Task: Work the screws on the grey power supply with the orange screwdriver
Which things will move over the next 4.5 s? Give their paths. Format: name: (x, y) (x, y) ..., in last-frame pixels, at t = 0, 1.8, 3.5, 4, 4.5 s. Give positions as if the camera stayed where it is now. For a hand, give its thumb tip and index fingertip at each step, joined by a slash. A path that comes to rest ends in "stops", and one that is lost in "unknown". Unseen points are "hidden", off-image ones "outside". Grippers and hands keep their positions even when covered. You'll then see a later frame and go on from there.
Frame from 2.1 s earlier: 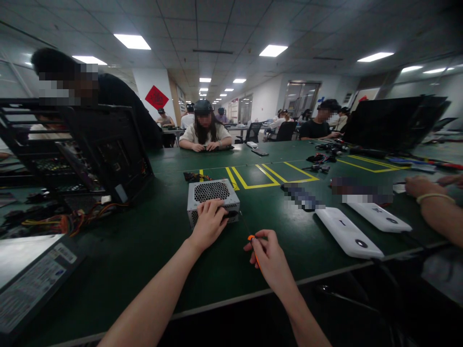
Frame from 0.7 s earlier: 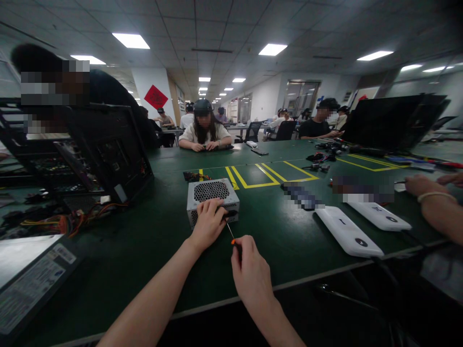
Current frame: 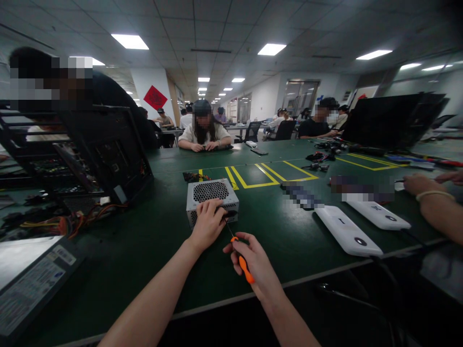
orange and black screwdriver: (237, 246) hidden hidden (262, 226) (264, 235)
left hand: (224, 218)/(227, 213) (224, 213)/(229, 209) (228, 210)/(232, 205) stops

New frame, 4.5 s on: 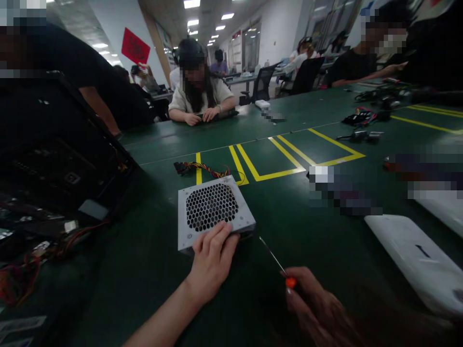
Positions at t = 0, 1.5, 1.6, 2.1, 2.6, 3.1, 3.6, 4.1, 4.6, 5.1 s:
orange and black screwdriver: (290, 282) (255, 313) (253, 315) (252, 320) (253, 319) (254, 326) (256, 312) (272, 330) (262, 331) (263, 329)
grey power supply with fan grille: (213, 212) (206, 231) (207, 231) (207, 231) (207, 230) (207, 232) (205, 232) (210, 237) stops
left hand: (231, 242)/(237, 233) (225, 261)/(229, 255) (226, 261)/(229, 254) (227, 262)/(229, 254) (226, 260)/(230, 254) (224, 262)/(229, 256) (224, 265)/(229, 257) (231, 270)/(235, 262) stops
right hand: (286, 287)/(276, 275) (254, 315)/(257, 303) (257, 317)/(257, 305) (255, 327)/(256, 324) (256, 324)/(258, 323) (256, 334)/(257, 330) (260, 317)/(260, 313) (276, 341)/(274, 333) (267, 338)/(266, 332) (267, 339)/(267, 337)

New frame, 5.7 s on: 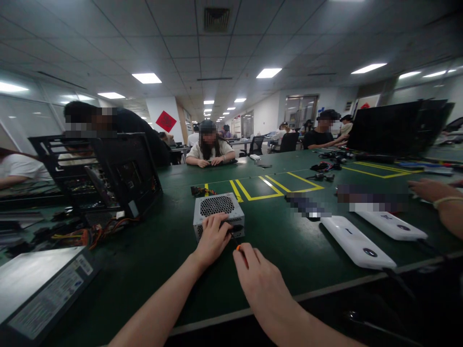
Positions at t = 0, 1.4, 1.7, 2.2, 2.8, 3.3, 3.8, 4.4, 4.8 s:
orange and black screwdriver: (239, 249) (236, 256) (234, 255) (236, 253) (234, 257) (235, 257) (234, 252) (235, 255) (236, 259)
right hand: (249, 262)/(235, 254) (232, 283)/(236, 275) (229, 291)/(232, 271) (233, 288)/(236, 277) (229, 299)/(233, 275) (229, 306)/(231, 274) (230, 278)/(232, 274) (231, 274)/(232, 266) (230, 278)/(232, 269)

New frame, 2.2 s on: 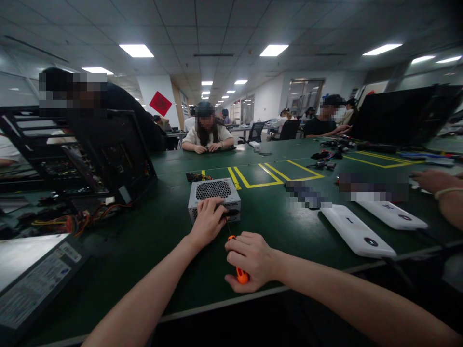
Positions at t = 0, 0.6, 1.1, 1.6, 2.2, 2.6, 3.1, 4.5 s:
left hand: (225, 216)/(227, 212) (224, 216)/(227, 212) (225, 216)/(227, 212) (225, 216)/(227, 212) (225, 216)/(227, 212) (223, 217)/(228, 208) (218, 214)/(220, 204) (222, 224)/(229, 217)
right hand: (229, 277)/(232, 265) (224, 288)/(230, 263) (224, 296)/(228, 263) (226, 267)/(228, 263) (227, 263)/(228, 255) (226, 267)/(229, 258) (229, 262)/(228, 257) (226, 267)/(225, 263)

